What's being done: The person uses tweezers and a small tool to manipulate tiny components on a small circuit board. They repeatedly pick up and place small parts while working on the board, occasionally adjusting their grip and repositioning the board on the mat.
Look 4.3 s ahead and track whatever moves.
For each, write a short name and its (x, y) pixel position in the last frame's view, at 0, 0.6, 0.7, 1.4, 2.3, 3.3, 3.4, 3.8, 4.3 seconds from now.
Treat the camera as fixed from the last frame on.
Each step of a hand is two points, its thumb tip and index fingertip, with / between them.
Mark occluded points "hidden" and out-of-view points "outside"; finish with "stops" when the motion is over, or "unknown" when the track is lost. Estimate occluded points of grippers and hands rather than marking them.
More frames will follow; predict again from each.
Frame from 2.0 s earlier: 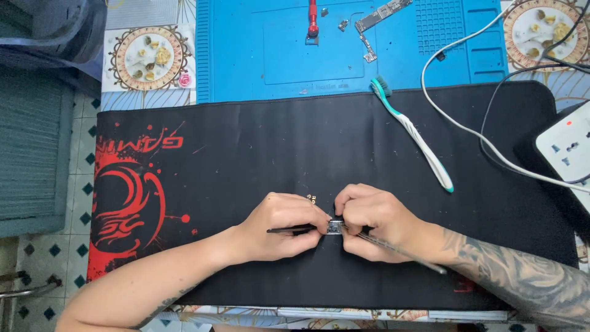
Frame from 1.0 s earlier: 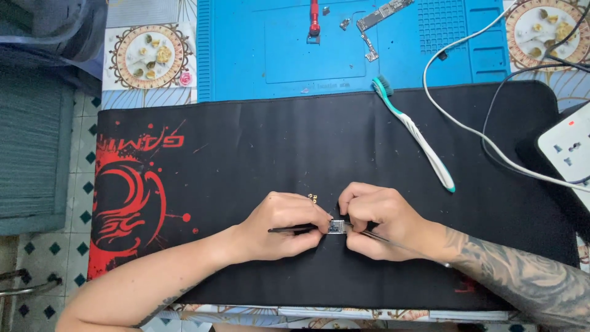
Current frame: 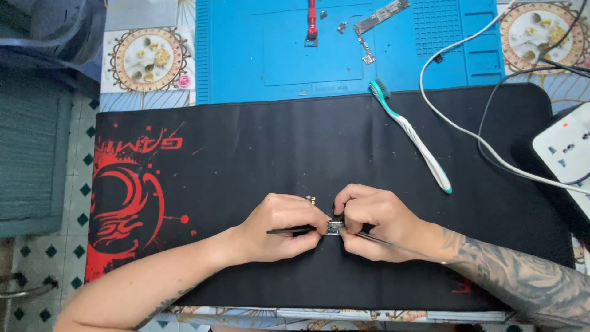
silver metal scraping tool with perforated handle: (391, 244) (392, 248) (390, 245) (390, 247) (390, 246) (394, 248) (403, 237) (401, 229) (403, 234)
right hand: (345, 228)/(362, 240) (347, 229)/(362, 239) (346, 229)/(361, 239) (344, 230)/(360, 240) (345, 231)/(359, 241) (348, 229)/(363, 240) (347, 222)/(362, 232) (347, 213)/(360, 221) (343, 222)/(358, 225)

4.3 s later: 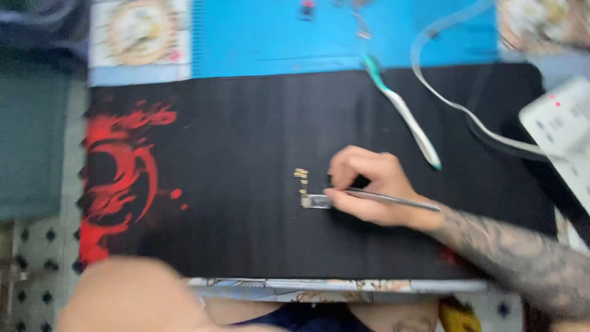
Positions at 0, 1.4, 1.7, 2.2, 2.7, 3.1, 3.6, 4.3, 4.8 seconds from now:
silver metal scraping tool with perforated handle: (383, 198) (378, 207) (377, 207) (378, 212) (375, 217) stops
left hand: (306, 314)/(323, 314) (305, 195)/(315, 196) (301, 200)/(311, 201) (303, 199)/(311, 200) (303, 202)/(309, 203) stops
right hand: (327, 187)/(340, 190) (328, 194)/(342, 204) (325, 198)/(341, 208) (326, 202)/(344, 211) (328, 206)/(345, 214) stops

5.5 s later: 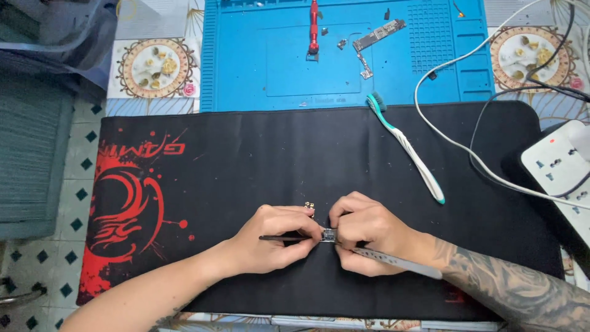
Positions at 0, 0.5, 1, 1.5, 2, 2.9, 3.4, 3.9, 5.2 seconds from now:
silver metal scraping tool with perforated handle: (387, 259) (388, 263) (380, 258) (381, 259) (384, 251) (390, 239) (386, 248) stops
right hand: (337, 243)/(361, 250) (340, 243)/(362, 251) (328, 249)/(347, 251) (333, 248)/(356, 251) (335, 247)/(347, 252) (345, 240)/(352, 246) (342, 242)/(353, 253) (340, 240)/(352, 252) (343, 245)/(357, 255)

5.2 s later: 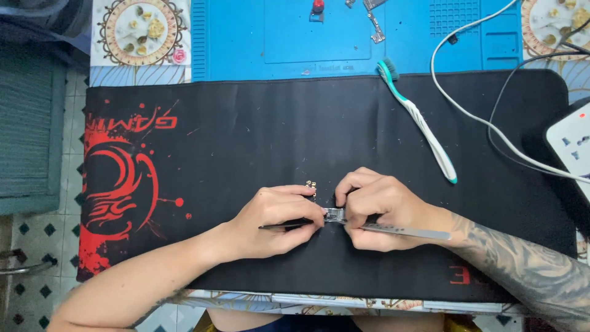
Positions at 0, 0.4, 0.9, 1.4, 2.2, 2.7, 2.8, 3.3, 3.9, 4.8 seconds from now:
silver metal scraping tool with perforated handle: (395, 231) (397, 235) (401, 233) (394, 232) (389, 224) (409, 211) (409, 217) (405, 218) (396, 228) (399, 227)
right hand: (347, 226)/(362, 237) (349, 226)/(362, 237) (351, 227)/(364, 237) (348, 225)/(358, 236) (349, 225)/(342, 231) (352, 216)/(365, 221) (350, 217)/(369, 223) (348, 220)/(372, 232) stops

